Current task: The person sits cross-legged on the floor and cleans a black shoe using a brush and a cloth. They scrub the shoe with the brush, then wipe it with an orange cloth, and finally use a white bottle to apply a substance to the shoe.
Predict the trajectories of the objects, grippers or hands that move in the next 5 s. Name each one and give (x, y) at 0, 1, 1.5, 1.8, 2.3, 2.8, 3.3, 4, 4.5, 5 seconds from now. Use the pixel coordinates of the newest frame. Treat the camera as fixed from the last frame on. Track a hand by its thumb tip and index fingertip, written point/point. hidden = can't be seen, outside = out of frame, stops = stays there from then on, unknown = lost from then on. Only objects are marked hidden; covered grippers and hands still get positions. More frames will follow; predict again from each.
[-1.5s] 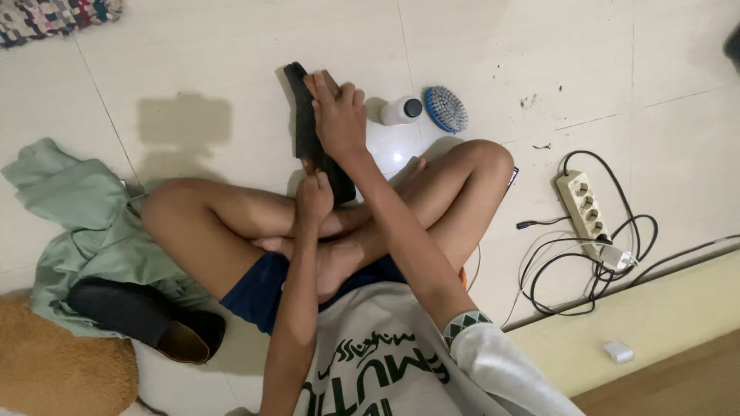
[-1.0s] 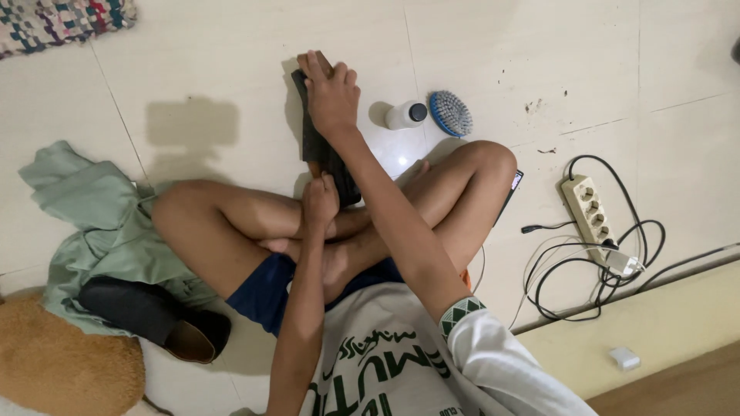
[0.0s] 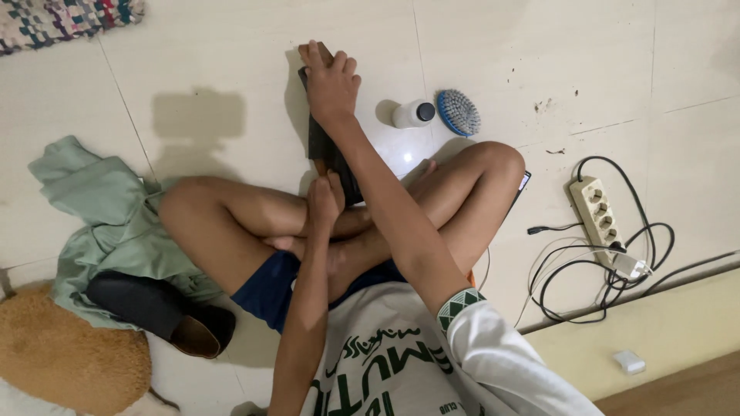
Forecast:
black leather shoe: (321, 141) (322, 131) (325, 141) (322, 139) (328, 132) (328, 131) (326, 132) (327, 126) (329, 136) (346, 132)
wooden shoe brush: (317, 55) (335, 96) (315, 67) (311, 65) (335, 92) (309, 57) (348, 117) (367, 178) (372, 176) (380, 183)
left hand: (330, 172)/(334, 196) (329, 172)/(334, 190) (331, 172)/(334, 194) (330, 172)/(332, 196) (331, 171)/(335, 187) (331, 170)/(336, 195) (329, 170)/(337, 183) (313, 164)/(313, 164) (341, 209)/(320, 183) (317, 190)/(318, 164)
right hand: (308, 70)/(314, 40) (339, 114)/(330, 84) (326, 86)/(307, 62) (322, 81)/(302, 59) (347, 107)/(328, 83) (325, 71)/(303, 44) (351, 130)/(344, 106) (364, 191)/(374, 161) (365, 190)/(382, 162) (372, 197)/(389, 168)

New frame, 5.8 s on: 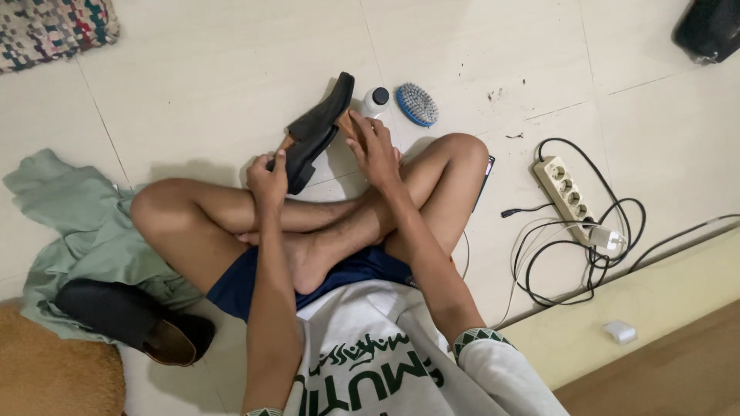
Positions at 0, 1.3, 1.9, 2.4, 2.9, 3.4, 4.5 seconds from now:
black leather shoe: (314, 131) (294, 134) stops
wooden shoe brush: (349, 126) (335, 119) (325, 121) (342, 94) (310, 131) (326, 110) (330, 107)
left hand: (281, 150)/(277, 157) (255, 142)/(248, 154) stops
right hand: (349, 139)/(352, 113) (337, 133)/(334, 105) (327, 135)/(322, 110) (342, 107)/(346, 80) (314, 146)/(310, 119) (327, 125)/(325, 97) (332, 123)/(332, 96)

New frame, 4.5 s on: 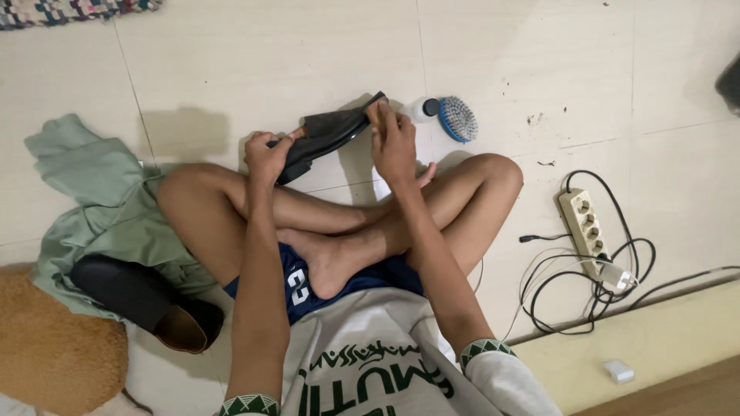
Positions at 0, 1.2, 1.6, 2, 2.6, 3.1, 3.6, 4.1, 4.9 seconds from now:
wooden shoe brush: (377, 114) (376, 117) (382, 111) (381, 137) (414, 118) (398, 113) (378, 119) (343, 150) (388, 106)
white bottle with black cap: (421, 111) (421, 111) (421, 111) (421, 111) (447, 112) stops
right hand: (375, 131)/(381, 103) (372, 133)/(379, 106) (379, 123)/(390, 96) (384, 148)/(394, 117) (415, 122)/(421, 103) (398, 124)/(404, 90) (381, 134)/(380, 102) (345, 166)/(344, 134) (389, 116)/(395, 91)

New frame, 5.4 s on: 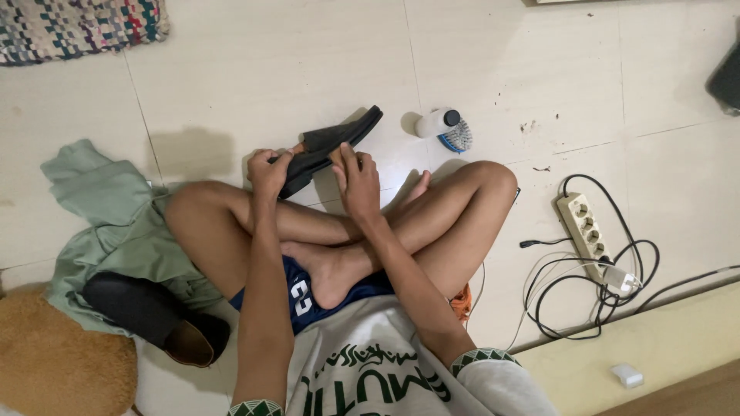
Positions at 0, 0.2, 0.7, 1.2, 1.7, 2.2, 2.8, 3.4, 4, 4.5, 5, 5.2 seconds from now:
black leather shoe: (325, 144) (325, 145) (326, 145) (325, 146) (325, 146) (325, 146) (325, 147) (342, 129) stops
wooden shoe brush: (340, 159) (346, 155) (384, 109) (354, 149) (362, 140) (367, 133) (307, 184) (351, 163) (332, 203) (337, 186) (348, 174) (351, 169)
left hand: (287, 150)/(283, 159) (289, 150)/(282, 159) (289, 149)/(282, 157) (288, 148)/(281, 156) (289, 151)/(282, 158) (287, 151)/(280, 159) (287, 150)/(279, 159) (325, 164)/(318, 177) stops
right hand: (334, 166)/(343, 144) (339, 162)/(346, 138) (381, 110)/(390, 93) (349, 156)/(357, 131) (358, 148)/(361, 124) (360, 141)/(372, 118) (303, 193)/(306, 170) (345, 170)/(355, 146) (327, 215)/(328, 199) (334, 194)/(336, 174) (351, 183)/(346, 161) (351, 180)/(349, 156)

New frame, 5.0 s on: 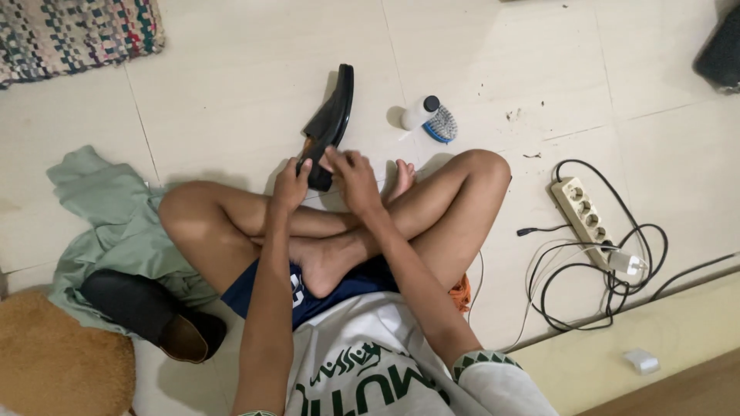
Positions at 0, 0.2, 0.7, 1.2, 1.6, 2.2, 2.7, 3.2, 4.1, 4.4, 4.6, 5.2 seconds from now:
black leather shoe: (328, 124) (328, 123) (330, 124) (326, 124) (329, 133) (330, 135) (332, 143) stops
wooden shoe brush: (331, 162) (334, 158) (329, 185) (342, 143) (320, 186) (343, 146) (366, 129) (348, 158) (378, 112) (364, 133) (350, 152) (377, 103)
left hand: (308, 158)/(305, 168) (308, 158)/(304, 167) (309, 157)/(306, 168) (309, 159)/(306, 169) (295, 155)/(299, 171) (294, 160)/(296, 174) (300, 164)/(299, 178) (291, 161)/(287, 176) stops
right hand: (335, 171)/(328, 148) (336, 169)/(331, 144) (336, 198)/(326, 181) (342, 154)/(342, 130) (323, 200)/(318, 175) (347, 160)/(344, 134) (362, 142)/(370, 113) (347, 172)/(348, 144) (377, 123)/(384, 96) (365, 146)/(369, 118) (350, 164)/(353, 137) (380, 115)/(383, 90)

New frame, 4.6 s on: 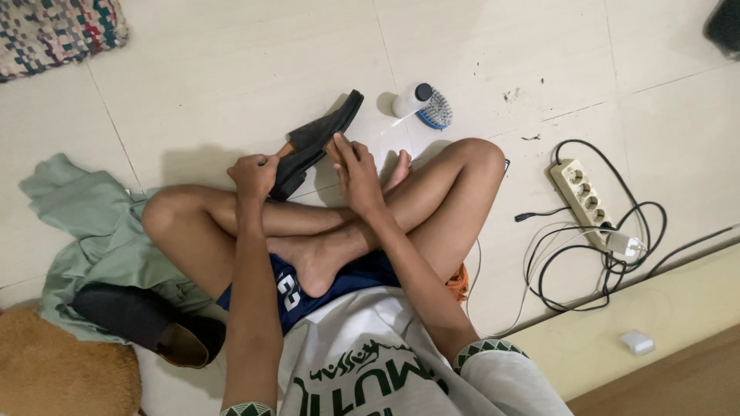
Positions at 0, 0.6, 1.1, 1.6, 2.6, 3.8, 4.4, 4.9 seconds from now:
wooden shoe brush: (335, 149) (363, 90) (336, 140) (336, 140) (356, 106) (348, 105) (363, 92) (338, 137)
right hand: (336, 161)/(338, 133) (366, 104)/(369, 76) (340, 159)/(337, 125) (335, 154)/(333, 125) (353, 116)/(364, 88) (344, 119)/(354, 91) (358, 100)/(373, 80) (333, 146)/(349, 120)

